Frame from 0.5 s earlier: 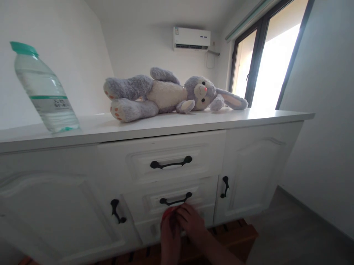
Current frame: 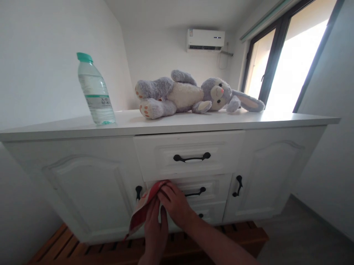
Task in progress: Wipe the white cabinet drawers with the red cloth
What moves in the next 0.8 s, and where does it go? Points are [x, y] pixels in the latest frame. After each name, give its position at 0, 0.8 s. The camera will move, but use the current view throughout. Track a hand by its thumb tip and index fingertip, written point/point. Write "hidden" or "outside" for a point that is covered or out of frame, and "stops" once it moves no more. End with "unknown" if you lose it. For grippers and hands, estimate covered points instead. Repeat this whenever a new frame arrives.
red cloth: [146, 205] [190, 203]
left hand: [161, 209]/[161, 198] [194, 215]/[199, 201]
right hand: [160, 197]/[157, 192] [203, 203]/[198, 200]

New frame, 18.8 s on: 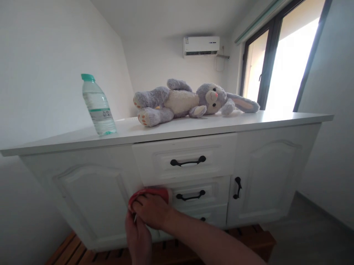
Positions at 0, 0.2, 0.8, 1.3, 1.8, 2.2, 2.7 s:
red cloth: [149, 195] [162, 189] [228, 207] [157, 199] [185, 198] [208, 201] [170, 195]
left hand: [138, 211]/[133, 204] [158, 202]/[154, 195] [224, 220]/[221, 209] [148, 216]/[148, 206] [195, 198]/[196, 189] [210, 210]/[211, 200] [183, 215]/[183, 198]
right hand: [136, 210]/[135, 207] [153, 198]/[149, 196] [223, 211]/[213, 208] [147, 208]/[143, 204] [195, 192]/[189, 194] [208, 200]/[201, 202] [187, 203]/[181, 194]

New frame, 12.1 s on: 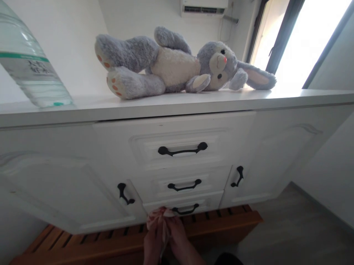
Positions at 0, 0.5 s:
left hand: [163, 222]/[164, 219] [147, 249]/[162, 254]

